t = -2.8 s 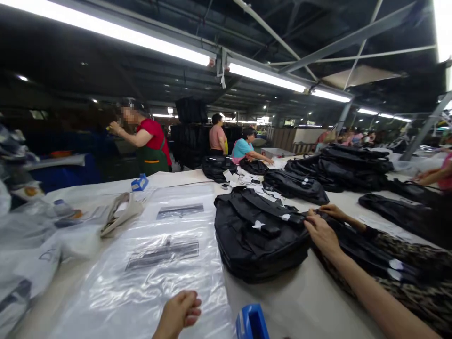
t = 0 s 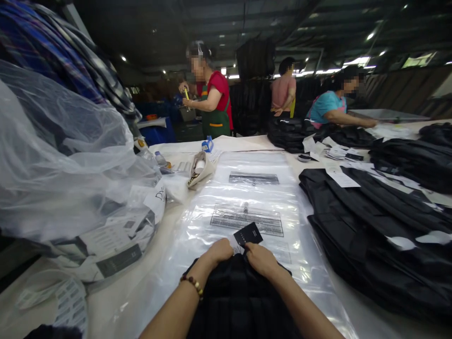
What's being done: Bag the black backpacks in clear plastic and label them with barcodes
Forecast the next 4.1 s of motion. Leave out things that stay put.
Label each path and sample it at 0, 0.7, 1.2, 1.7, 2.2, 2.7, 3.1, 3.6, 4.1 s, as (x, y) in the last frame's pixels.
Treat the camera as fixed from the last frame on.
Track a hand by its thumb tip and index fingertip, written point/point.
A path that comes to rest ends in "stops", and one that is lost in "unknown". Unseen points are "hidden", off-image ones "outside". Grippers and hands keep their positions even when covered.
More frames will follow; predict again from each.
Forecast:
black backpack: (239, 303) (208, 302) (208, 302) (208, 302) (208, 302) (208, 302) (208, 302) (208, 302) outside
black and white hang tags: (245, 237) (233, 229) (242, 245) (242, 259) (246, 250) (243, 247) (241, 243) (243, 247) outside
left hand: (237, 248)/(237, 247) (226, 250)/(230, 229) (235, 230)/(239, 240) (239, 240)/(236, 237) (222, 245)/(222, 240) (219, 242)/(220, 235) (218, 238)/(220, 238) (227, 255)/(226, 248) (210, 336)/outside
right hand: (251, 252)/(243, 249) (234, 241)/(234, 223) (228, 263)/(235, 228) (222, 294)/(223, 252) (257, 252)/(255, 250) (255, 249)/(252, 247) (250, 244)/(246, 243) (245, 255)/(240, 242) outside

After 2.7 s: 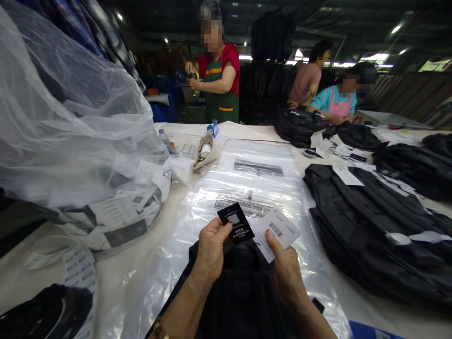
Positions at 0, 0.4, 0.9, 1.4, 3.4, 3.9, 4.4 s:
black backpack: (244, 298) (244, 298) (244, 298) (236, 317) (248, 316) (250, 322) (230, 297)
black and white hang tags: (256, 230) (255, 226) (261, 230) outside (266, 311) stops
left hand: (235, 222)/(234, 217) (235, 219)/(235, 220) (247, 235)/(243, 228) (228, 303)/(229, 307) (256, 249)/(241, 257) (284, 309)/(263, 322) (270, 282)/(254, 292)
right hand: (267, 232)/(261, 231) (264, 227)/(256, 226) (263, 236)/(255, 225) (245, 318)/(225, 306) outside (296, 271)/(288, 259) (242, 251)/(235, 232)

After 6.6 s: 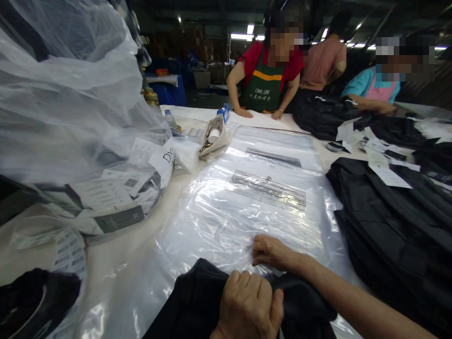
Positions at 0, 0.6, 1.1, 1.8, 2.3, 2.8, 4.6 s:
black backpack: (240, 309) (247, 315) (245, 321) (249, 311) stops
clear plastic bag: (258, 226) (264, 226) (266, 224) (269, 218) (264, 214) (262, 216) (257, 211)
left hand: (273, 286)/(269, 300) (270, 272)/(268, 287) (269, 266)/(265, 275) (251, 230)/(247, 236) (224, 215)/(220, 222) (170, 200)/(171, 205) (164, 211)/(169, 212)
right hand: (252, 263)/(258, 263) (262, 244)/(269, 240) (271, 235)/(270, 240) (266, 234)/(273, 239) (307, 234)/(298, 234) (349, 259)/(334, 248) (326, 240)/(333, 238)

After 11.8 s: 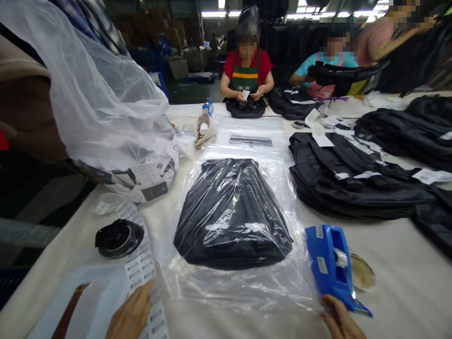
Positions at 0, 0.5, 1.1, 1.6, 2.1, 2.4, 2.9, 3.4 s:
clear plastic bag: (234, 231) (234, 225) (233, 225) (233, 224) (234, 222) (233, 223) (233, 218) (234, 217)
left hand: (143, 300)/(153, 284) (228, 247)/(229, 226) (226, 260)/(228, 235) (232, 267)/(237, 242) (227, 295)/(233, 274) (225, 294)/(229, 272) (217, 265)/(215, 274) (227, 265)/(233, 260)

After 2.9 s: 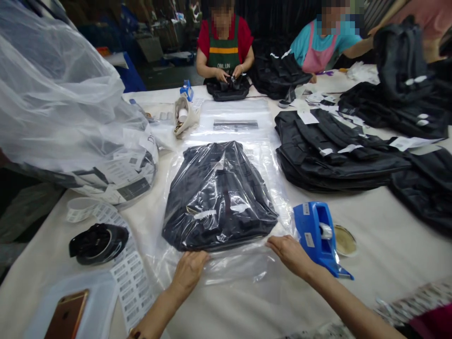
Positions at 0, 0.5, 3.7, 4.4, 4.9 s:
left hand: (207, 255)/(206, 264) (216, 254)/(223, 248) (236, 257)/(248, 241) stops
right hand: (268, 243)/(271, 250) (264, 234)/(269, 242) (290, 267)/(286, 276) (254, 236)/(254, 241) (255, 230)/(253, 232)

